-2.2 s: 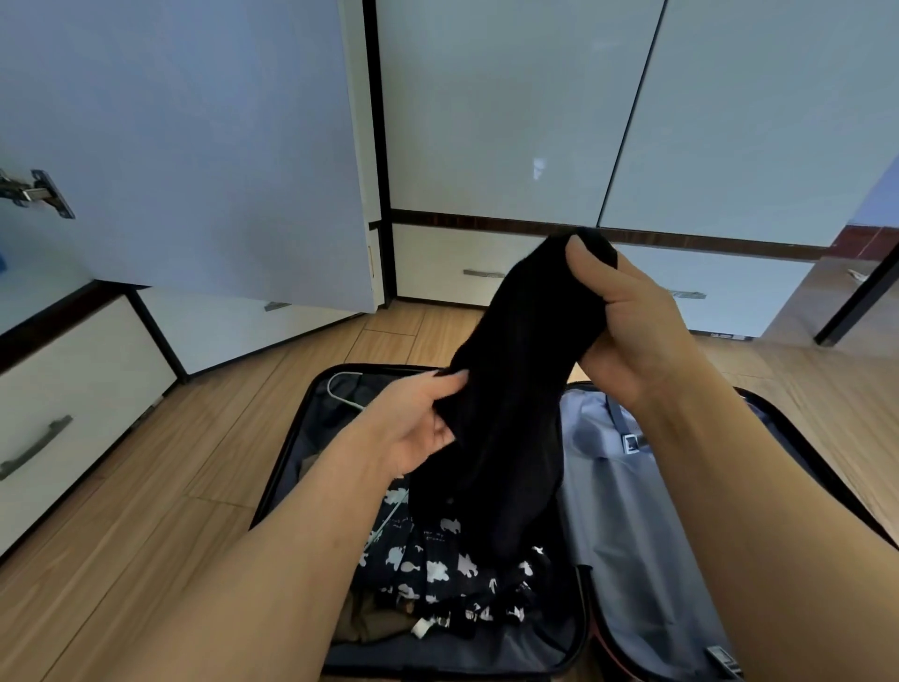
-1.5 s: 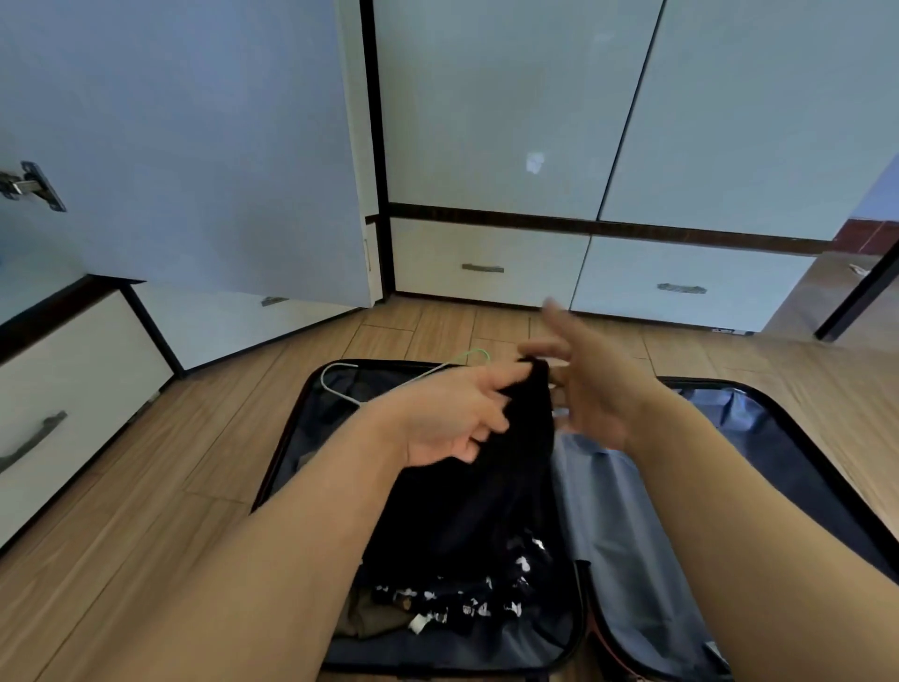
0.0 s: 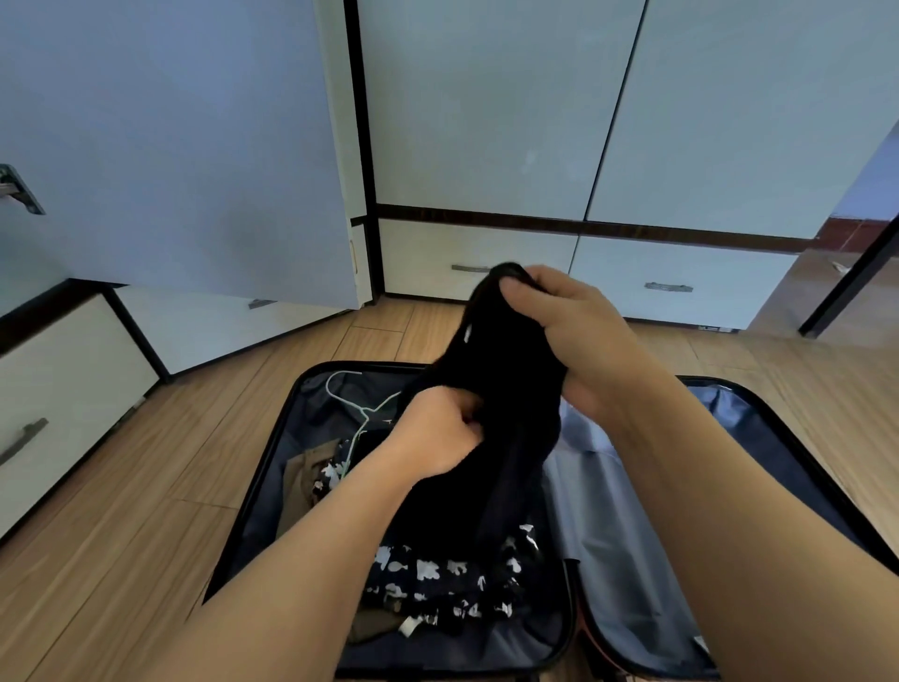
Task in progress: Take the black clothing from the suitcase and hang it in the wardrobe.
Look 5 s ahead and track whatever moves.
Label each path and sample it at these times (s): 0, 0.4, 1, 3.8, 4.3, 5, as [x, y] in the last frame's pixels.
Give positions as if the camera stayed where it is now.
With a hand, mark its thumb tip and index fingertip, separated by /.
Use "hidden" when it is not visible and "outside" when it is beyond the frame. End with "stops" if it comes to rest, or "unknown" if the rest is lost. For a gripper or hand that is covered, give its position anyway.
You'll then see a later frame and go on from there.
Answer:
black short-sleeved top: [494, 422] [485, 358] [451, 338] hidden [516, 503] [507, 483]
mint green wire hanger: [362, 426] [362, 426] [362, 426] hidden [400, 200] [518, 228]
left hand: [482, 428]/[497, 409] [392, 345]/[376, 309] [453, 192]/[438, 203] unknown
right hand: [497, 287]/[487, 289] [651, 249]/[641, 261] [654, 292]/[643, 288] unknown

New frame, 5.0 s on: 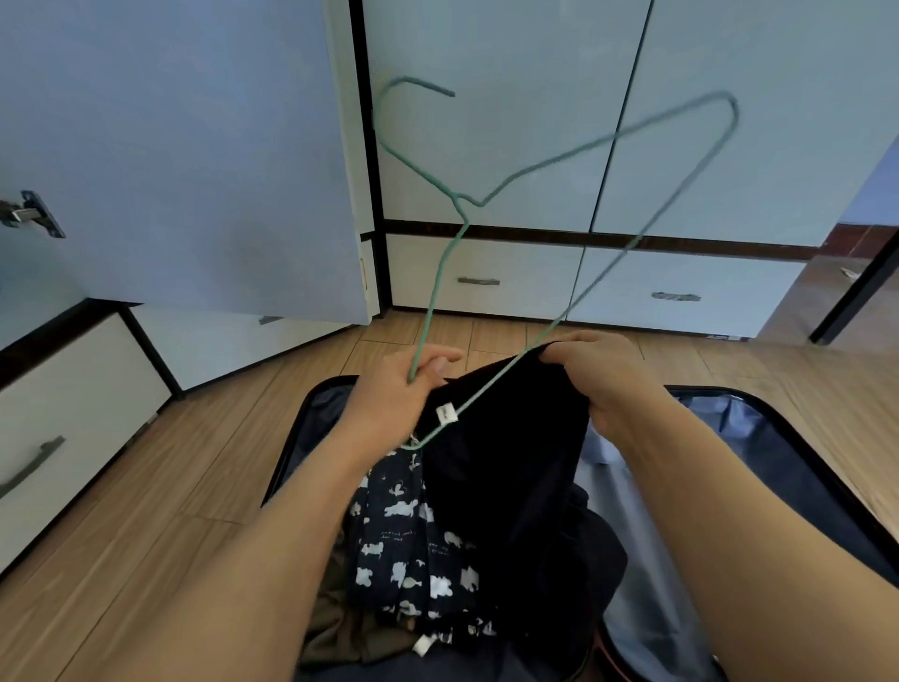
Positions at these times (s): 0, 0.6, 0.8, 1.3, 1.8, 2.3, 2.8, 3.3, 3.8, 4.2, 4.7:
black short-sleeved top: [520, 499] [541, 514] [535, 512] [535, 509] [536, 513] [536, 518] [530, 511] [525, 513] [531, 468] [531, 459] [480, 492]
mint green wire hanger: [527, 246] [454, 371] [448, 397] [426, 385] [442, 377] [467, 371] [426, 369] [455, 376] [460, 298] [468, 296] [479, 382]
left hand: [443, 354]/[467, 350] [312, 402]/[309, 429] [292, 404]/[291, 437] [267, 399]/[280, 384] [316, 370]/[319, 355] [393, 344]/[404, 351] [359, 343]/[369, 358] [423, 335]/[430, 342] [456, 426]/[434, 393] [441, 416]/[432, 423] [356, 329]/[342, 351]
right hand: [545, 358]/[534, 355] [631, 368]/[633, 360] [620, 350]/[606, 340] [594, 334]/[587, 332] [590, 340]/[580, 341] [655, 389]/[615, 365] [603, 362]/[566, 338] [482, 336]/[485, 352] [517, 241]/[523, 286] [546, 207]/[566, 286] [506, 329]/[522, 363]

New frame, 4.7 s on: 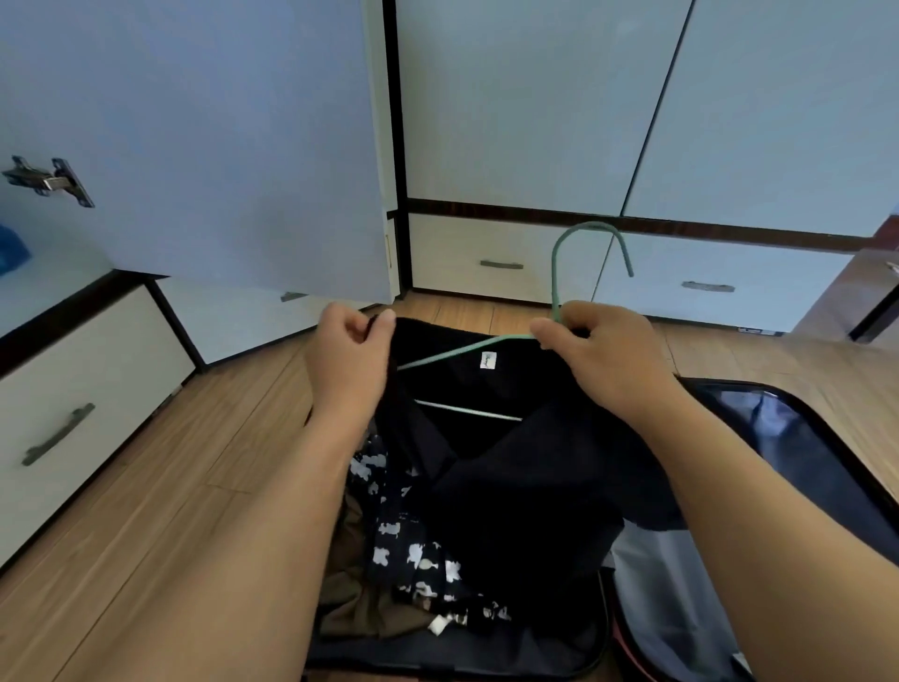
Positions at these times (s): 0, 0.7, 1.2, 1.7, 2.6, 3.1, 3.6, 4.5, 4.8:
black short-sleeved top: [506, 478] [501, 467] [502, 474] [466, 310] hidden hidden hidden hidden hidden
mint green wire hanger: [513, 366] [558, 325] [549, 301] [476, 113] hidden hidden hidden hidden hidden
left hand: [383, 307]/[368, 329] [448, 337]/[463, 341] [492, 327]/[497, 346] [359, 36]/[380, 87] unknown
right hand: [539, 311]/[555, 348] [536, 296]/[552, 345] [518, 317]/[520, 334] [543, 43]/[534, 80] unknown

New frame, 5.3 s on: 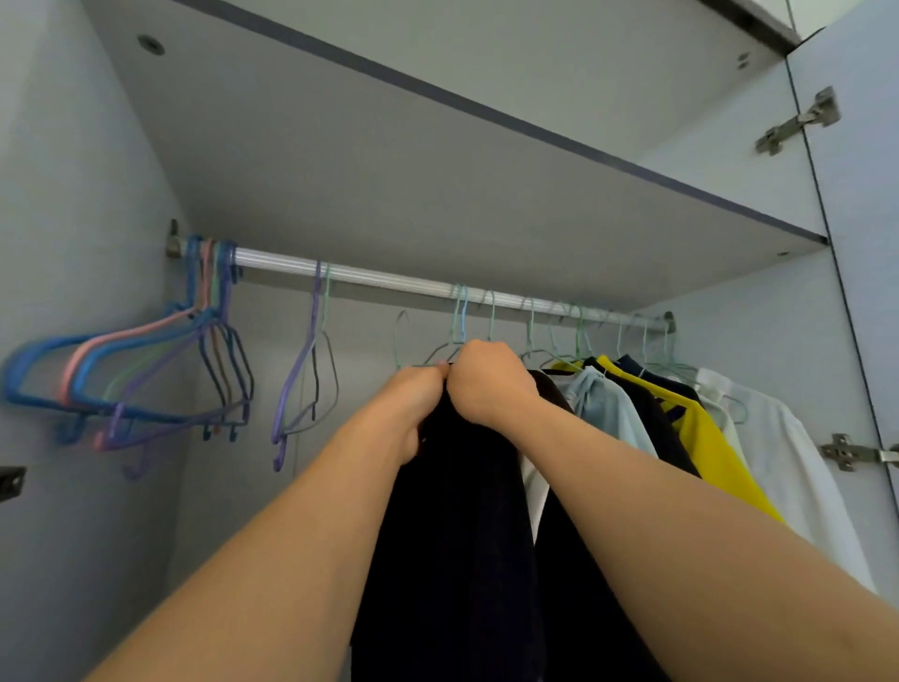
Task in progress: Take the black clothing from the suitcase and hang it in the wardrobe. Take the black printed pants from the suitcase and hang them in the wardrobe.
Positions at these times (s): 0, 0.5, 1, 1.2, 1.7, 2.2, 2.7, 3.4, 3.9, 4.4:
black short-sleeved top: [449, 541] [414, 496] [420, 520] [423, 517] [422, 535] [453, 601] [453, 601] hidden hidden hidden
mint green wire hanger: [414, 359] [399, 321] [411, 354] [409, 356] [401, 332] [411, 364] [411, 364] hidden hidden hidden
mint green wire hanger: [323, 380] [323, 380] [323, 380] [326, 309] [352, 343] [410, 393] [537, 555] hidden hidden hidden
left hand: [449, 366]/[458, 386] [403, 340]/[411, 359] [353, 356]/[360, 346] [310, 368]/[318, 353] [340, 352]/[345, 363] [437, 409]/[445, 425] [711, 621]/[681, 573] unknown
right hand: [467, 375]/[469, 389] [437, 328]/[433, 334] [456, 373]/[455, 384] [465, 367]/[464, 380] [393, 341]/[400, 330] [440, 392]/[448, 413] [633, 572]/[671, 626] unknown

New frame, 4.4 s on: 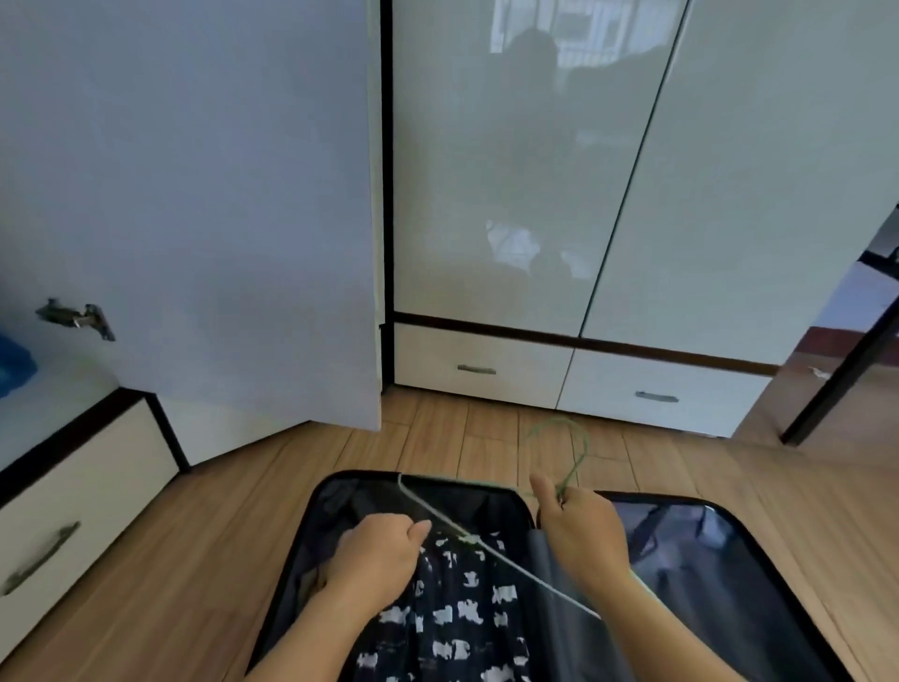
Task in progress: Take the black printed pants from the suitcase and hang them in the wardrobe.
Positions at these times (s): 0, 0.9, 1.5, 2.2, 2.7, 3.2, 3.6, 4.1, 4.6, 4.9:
mint green wire hanger: [520, 541] [554, 619] [573, 656] [552, 668] outside stops
black printed pants: [449, 612] [445, 642] [439, 634] [400, 485] [428, 515] [460, 584] [443, 637] [423, 514] [446, 628] [437, 609]
left hand: [428, 517]/[411, 561] [416, 645]/[414, 601] [367, 540]/[369, 551] [323, 361]/[321, 345] [371, 393]/[379, 378] [379, 455]/[390, 453] [474, 555]/[473, 520] [409, 423]/[416, 398] [464, 643]/[469, 581] [425, 499]/[440, 511]
right hand: [537, 465]/[550, 522] [579, 522]/[580, 546] [576, 621]/[587, 655] [584, 653]/[596, 628] [512, 570]/[523, 594] [545, 485]/[535, 487] [469, 533]/[453, 526] [380, 644]/[399, 583] [457, 503]/[445, 513] [428, 576]/[428, 523]

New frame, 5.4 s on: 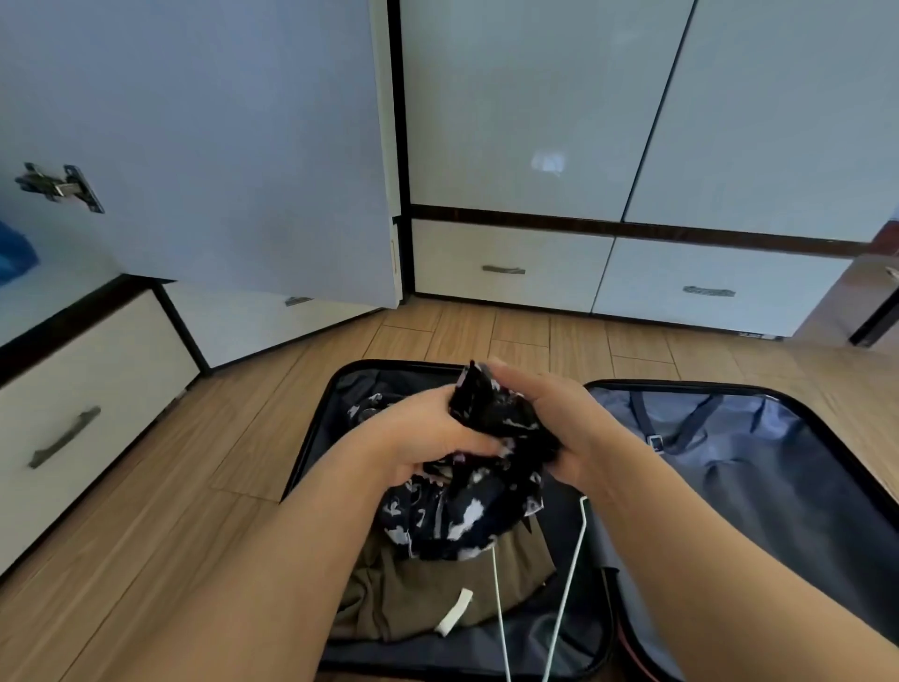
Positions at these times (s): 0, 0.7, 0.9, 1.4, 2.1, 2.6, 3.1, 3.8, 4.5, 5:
black printed pants: [464, 478] [460, 458] [455, 483] [470, 536] [448, 539] [469, 462] [454, 463] [473, 479] [479, 474] [483, 466]
left hand: [505, 449]/[503, 412] [434, 387]/[433, 405] [461, 449]/[455, 461] [433, 451]/[446, 439] [456, 447]/[468, 438] [413, 441]/[425, 445] [432, 398]/[456, 364] [390, 404]/[393, 387] [509, 419]/[472, 368] [413, 409]/[428, 401]
right hand: [481, 369]/[477, 385] [505, 384]/[498, 404] [496, 408]/[490, 450] [449, 522]/[440, 513] [481, 567]/[474, 565] [512, 407]/[502, 366] [518, 383]/[485, 412] [547, 358]/[526, 362] [524, 409]/[517, 409] [546, 398]/[541, 382]

